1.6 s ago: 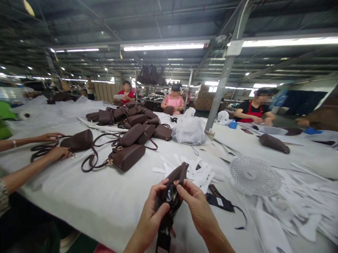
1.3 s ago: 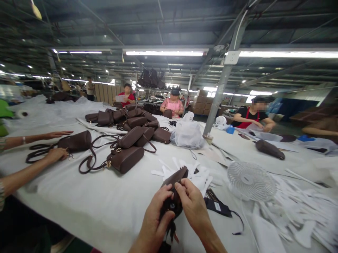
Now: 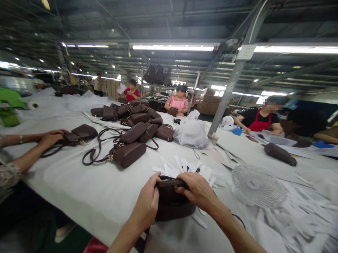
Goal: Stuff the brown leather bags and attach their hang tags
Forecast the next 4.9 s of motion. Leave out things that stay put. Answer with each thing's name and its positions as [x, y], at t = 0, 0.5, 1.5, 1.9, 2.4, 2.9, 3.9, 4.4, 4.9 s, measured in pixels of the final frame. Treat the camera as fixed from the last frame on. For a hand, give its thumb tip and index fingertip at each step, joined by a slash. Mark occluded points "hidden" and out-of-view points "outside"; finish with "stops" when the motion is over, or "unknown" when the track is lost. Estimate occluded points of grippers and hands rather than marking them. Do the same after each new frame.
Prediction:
brown leather bag: [173, 199] [174, 207] [172, 202] [174, 206] [177, 199] [181, 199] [179, 189] [171, 190] hidden
left hand: [155, 184]/[161, 180] [165, 193]/[169, 185] [145, 187]/[145, 195] [148, 200]/[146, 198] [161, 202]/[165, 188] [174, 206]/[180, 189] [175, 205]/[173, 180] unknown
right hand: [179, 187]/[177, 184] [174, 194]/[175, 194] [178, 189]/[175, 185] [162, 185]/[154, 187] [172, 187]/[166, 185] [185, 200]/[180, 196] [171, 191]/[174, 195] [183, 194]/[184, 188] [238, 138]/[239, 132]

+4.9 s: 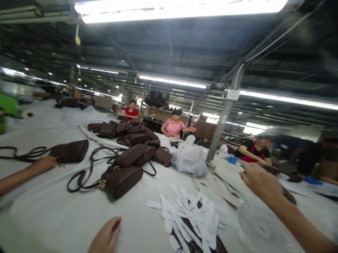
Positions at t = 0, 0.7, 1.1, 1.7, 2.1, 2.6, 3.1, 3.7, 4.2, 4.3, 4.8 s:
brown leather bag: [123, 181] [121, 187] [132, 198] [138, 214] [136, 214] [142, 217] [142, 217] [142, 217] [142, 222] [143, 221] [139, 223]
black hang tag: outside outside outside outside outside [227, 232] [184, 228] outside [140, 211] [141, 211] [143, 212]
left hand: [121, 229]/[121, 224] [104, 215]/[101, 210] [124, 204]/[119, 198] [119, 228]/[118, 217] [107, 236]/[106, 224] [140, 235]/[140, 224] outside [111, 239]/[116, 245] [120, 215]/[121, 200] [120, 217]/[121, 200] [118, 221]/[120, 202]
right hand: [241, 172]/[241, 166] [129, 192]/[128, 187] [135, 219]/[132, 217] outside outside [219, 218]/[212, 205] [184, 217]/[188, 201] [127, 246]/outside [123, 191]/[125, 196] [122, 190]/[122, 195] [118, 192]/[118, 198]

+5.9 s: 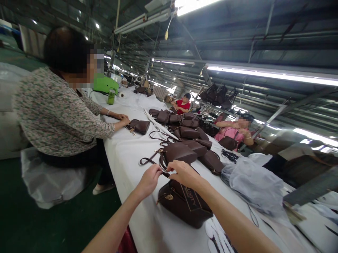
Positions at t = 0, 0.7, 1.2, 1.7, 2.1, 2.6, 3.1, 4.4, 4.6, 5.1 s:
brown leather bag: [185, 204] [185, 204] [185, 204] [185, 204] [185, 204] [185, 204] [190, 202] [192, 198] [192, 198] [191, 201]
black hang tag: [191, 197] [172, 195] [172, 195] [173, 196] [173, 195] [167, 191] [176, 218] [162, 160] [162, 164] [139, 178]
left hand: [160, 172]/[162, 175] [167, 175]/[164, 171] [166, 173]/[164, 173] [166, 173]/[164, 173] [164, 173]/[162, 173] [171, 181]/[168, 180] [162, 174]/[160, 173] [158, 174]/[158, 175] [157, 174]/[159, 173] [136, 178]/[133, 178]
right hand: [171, 176]/[168, 173] [167, 171]/[168, 177] [168, 171]/[168, 177] [167, 171]/[168, 177] [169, 171]/[169, 177] [168, 175]/[167, 177] [175, 205]/[171, 206] [161, 175]/[158, 175] [161, 177]/[159, 178] [185, 186]/[181, 173]

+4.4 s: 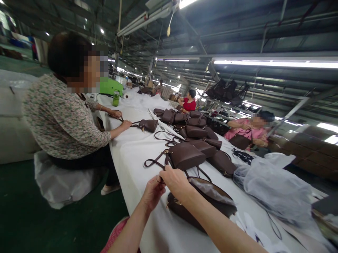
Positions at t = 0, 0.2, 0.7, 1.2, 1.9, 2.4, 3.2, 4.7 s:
brown leather bag: [201, 205] [201, 205] [200, 209] [201, 227] [222, 240] [202, 216] [216, 233] [191, 217]
brown leather bag: [186, 155] [186, 155] [186, 155] [186, 155] [186, 155] [214, 177] outside outside
black hang tag: [167, 163] [167, 167] [143, 182] [154, 241] [168, 237] [169, 240] [171, 247] [150, 220]
left hand: [163, 178]/[163, 179] [162, 178]/[164, 177] [140, 182]/[138, 182] [174, 180]/[176, 187] [239, 167]/[244, 162] [198, 144]/[192, 144] [224, 173]/[216, 175] unknown
right hand: [166, 179]/[164, 178] [166, 182]/[164, 183] [193, 192]/[188, 178] [197, 221]/[196, 213] [193, 161]/[191, 153] [244, 85]/[230, 94] [242, 190]/[228, 174] [294, 198]/[287, 207]

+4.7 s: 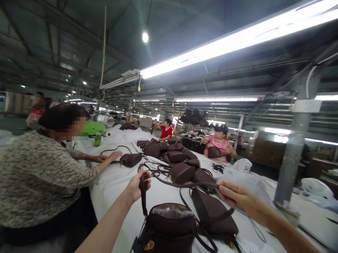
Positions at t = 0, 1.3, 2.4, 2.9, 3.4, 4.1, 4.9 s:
brown leather bag: [169, 231] [166, 233] [165, 229] [166, 232] [165, 231] [170, 225] [176, 226]
black hang tag: [137, 246] [135, 245] [134, 243] [131, 251] [131, 249] [145, 245] [153, 244]
right hand: [217, 187]/[221, 197] [168, 182]/[175, 188] [177, 196]/[161, 186] [183, 188]/[185, 194] [174, 184]/[167, 169] [180, 193]/[174, 169] outside

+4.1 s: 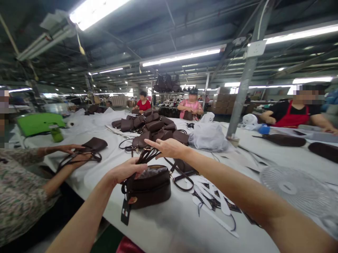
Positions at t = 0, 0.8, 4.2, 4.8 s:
black hang tag: [126, 212] [133, 208] hidden hidden
right hand: [156, 158]/[146, 140] [211, 208]/[210, 204] unknown

